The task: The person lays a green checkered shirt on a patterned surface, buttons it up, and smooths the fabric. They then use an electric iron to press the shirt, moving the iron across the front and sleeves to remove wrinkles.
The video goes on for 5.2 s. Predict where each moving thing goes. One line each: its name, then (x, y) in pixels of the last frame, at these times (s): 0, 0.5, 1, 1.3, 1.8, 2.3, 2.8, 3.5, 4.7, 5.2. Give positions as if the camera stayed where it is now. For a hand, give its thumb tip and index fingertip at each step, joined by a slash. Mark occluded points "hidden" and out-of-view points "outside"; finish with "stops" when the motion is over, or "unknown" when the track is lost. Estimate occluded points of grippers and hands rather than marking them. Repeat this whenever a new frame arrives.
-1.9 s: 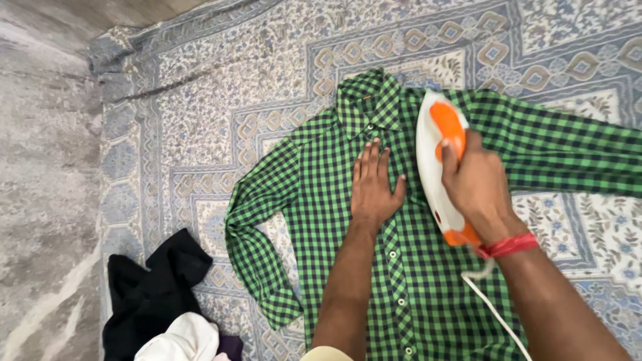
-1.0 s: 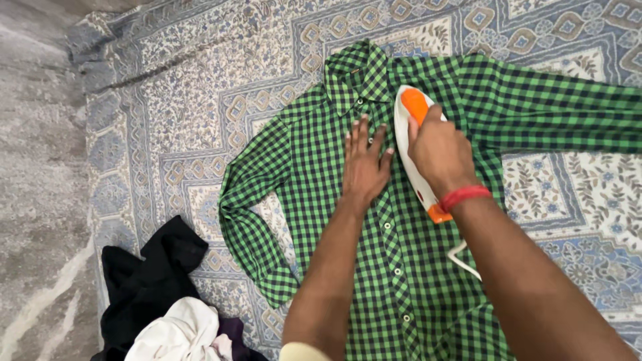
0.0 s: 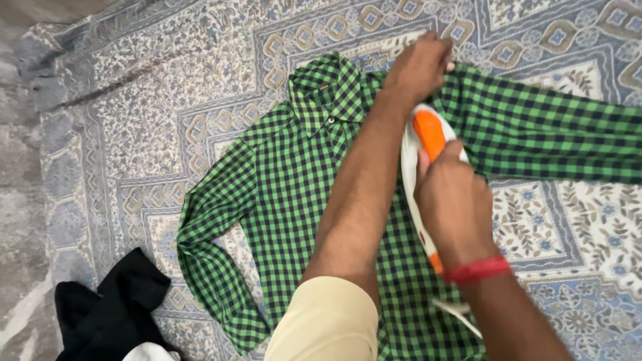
white and orange electric iron: (434, 186) (426, 130) (407, 277) (399, 250) (409, 280) (400, 250) (393, 233) (401, 247) (425, 231) (451, 260)
left hand: (443, 66)/(443, 58) (371, 205)/(366, 181) (357, 209)/(358, 181) (360, 224)/(354, 197) (375, 255)/(365, 223) (372, 256)/(365, 224) (373, 257)/(364, 225) (372, 257)/(364, 225) (375, 216)/(362, 189) (387, 215)/(377, 182)
right hand: (419, 153)/(448, 157) (408, 84)/(435, 78) (392, 256)/(417, 239) (381, 223)/(407, 217) (393, 254)/(419, 247) (387, 226)/(413, 218) (377, 206)/(403, 198) (389, 223)/(419, 209) (404, 196)/(433, 193) (438, 229)/(468, 227)

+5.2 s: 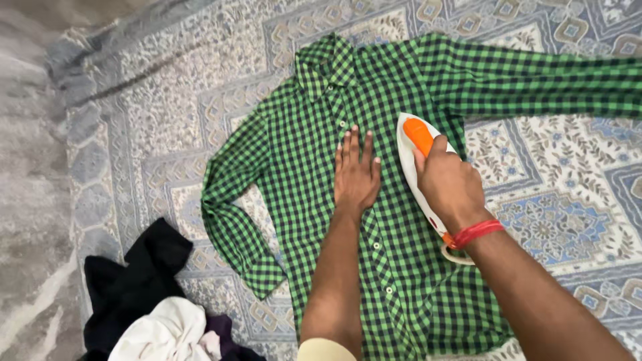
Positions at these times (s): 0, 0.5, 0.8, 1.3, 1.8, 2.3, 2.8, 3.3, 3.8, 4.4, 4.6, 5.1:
white and orange electric iron: (429, 176) (440, 172) (440, 146) (441, 144) (446, 146) (451, 174) (447, 200) (445, 186) (441, 170) (412, 186) (405, 207) (400, 224)
left hand: (376, 157)/(366, 130) (381, 156)/(370, 129) (382, 156)/(370, 130) (384, 153)/(370, 127) (385, 153)/(370, 126) (389, 156)/(374, 129) (386, 154)/(370, 127) (398, 199)/(382, 171) (398, 206)/(377, 175) (374, 214)/(359, 186) stops
right hand: (416, 149)/(442, 148) (429, 139)/(453, 140) (431, 115)/(454, 118) (435, 108)/(458, 113) (438, 109)/(460, 113) (441, 134)/(463, 139) (440, 166)/(462, 168) (438, 159)/(462, 160) (428, 148)/(447, 139) (393, 168)/(407, 151) (388, 185)/(405, 170) (386, 197)/(407, 193)

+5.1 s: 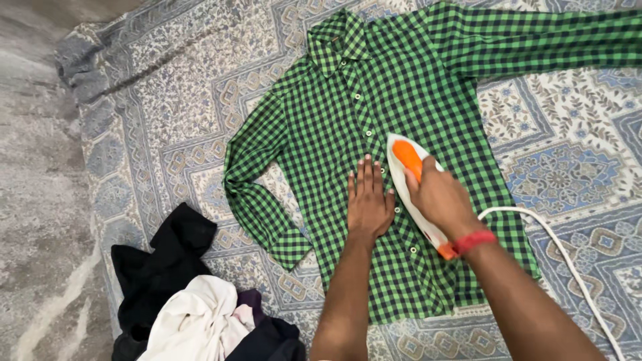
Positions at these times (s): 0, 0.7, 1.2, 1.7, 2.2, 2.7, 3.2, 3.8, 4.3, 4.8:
white and orange electric iron: (421, 194) (417, 177) (432, 187) (451, 205) (459, 216) (479, 250) (504, 275) (485, 279) (458, 279) (454, 286)
left hand: (390, 189)/(374, 162) (392, 187)/(377, 161) (443, 184)/(407, 166) (459, 201)/(426, 174) (468, 217)/(435, 188) (485, 249)/(450, 218) (519, 287)/(499, 255) (442, 305)/(420, 270) (425, 294)/(411, 262) (422, 290)/(406, 259)
right hand: (406, 168)/(427, 163) (406, 154)/(423, 152) (498, 261)/(503, 243) (528, 267)/(523, 243) (499, 269)/(511, 232) (536, 282)/(544, 243) (543, 298)/(542, 279) (469, 259)/(464, 255) (443, 261)/(455, 251) (441, 267)/(456, 259)

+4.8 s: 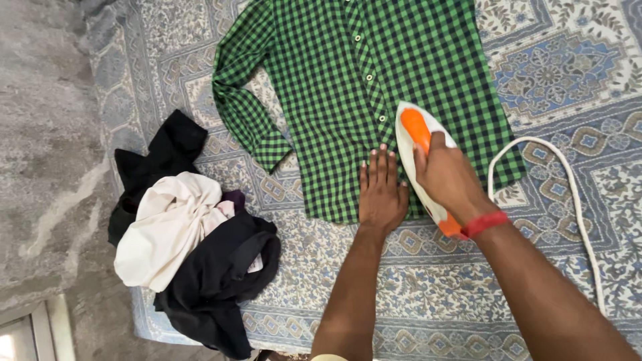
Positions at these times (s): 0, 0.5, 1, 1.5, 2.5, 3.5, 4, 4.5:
white and orange electric iron: (429, 167) (443, 159) (486, 159) (519, 135) (515, 142) (454, 73) (461, 47) (473, 14)
left hand: (402, 183)/(388, 153) (405, 186)/(392, 155) (436, 163)/(419, 129) (451, 149)/(432, 120) (426, 113)/(415, 89) (398, 82)/(389, 59) (427, 48)/(408, 22) (428, 49)/(416, 23)
right hand: (417, 146)/(435, 142) (435, 137)/(455, 133) (480, 134)/(502, 129) (515, 107)/(537, 105) (501, 116)/(516, 109) (445, 42)/(470, 44) (457, 17)/(484, 21) outside

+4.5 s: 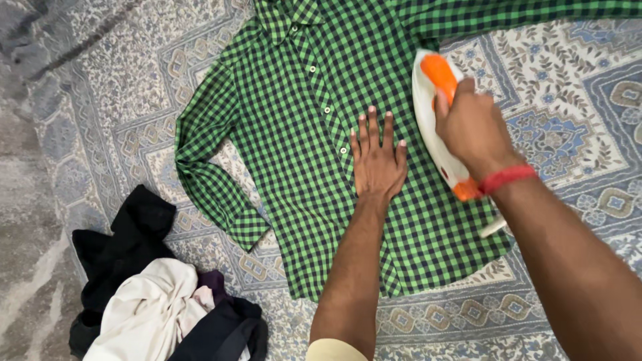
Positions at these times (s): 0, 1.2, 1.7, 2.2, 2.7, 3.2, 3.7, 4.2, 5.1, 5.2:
white and orange electric iron: (445, 124) (456, 126) (469, 184) (491, 255) (430, 235) (409, 241) (419, 267) (431, 269) (500, 267) (507, 252)
left hand: (402, 143)/(387, 115) (400, 142)/(388, 114) (401, 237)/(380, 208) (392, 243)/(370, 215) (382, 242)/(370, 214) (383, 260)/(371, 234) (381, 262)/(369, 235) (393, 259)/(375, 233) (420, 257)/(394, 229) (419, 258)/(394, 230)
right hand: (441, 96)/(466, 95) (448, 96)/(472, 95) (463, 158)/(484, 153) (478, 237)/(497, 224) (415, 215)/(432, 202) (395, 225)/(415, 218) (405, 249)/(428, 247) (418, 249)/(445, 249) (494, 242)/(524, 243) (501, 227)/(532, 229)

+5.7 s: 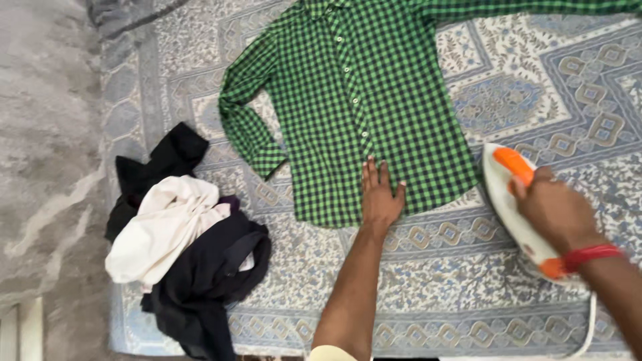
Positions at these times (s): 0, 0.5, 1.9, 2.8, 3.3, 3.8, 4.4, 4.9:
white and orange electric iron: (527, 211) (428, 172) (290, 20) (278, 20) (274, 22) (274, 21) (278, 32) (287, 19)
left hand: (398, 181)/(380, 162) (297, 186)/(291, 187) (263, 46)/(254, 35) (259, 43)/(248, 29) (257, 43)/(246, 29) unknown
right hand: (516, 177)/(545, 180) (416, 146)/(437, 145) outside outside/(281, 3) (259, 1)/(277, 5) (259, 1)/(278, 5) (268, 8)/(288, 9) outside

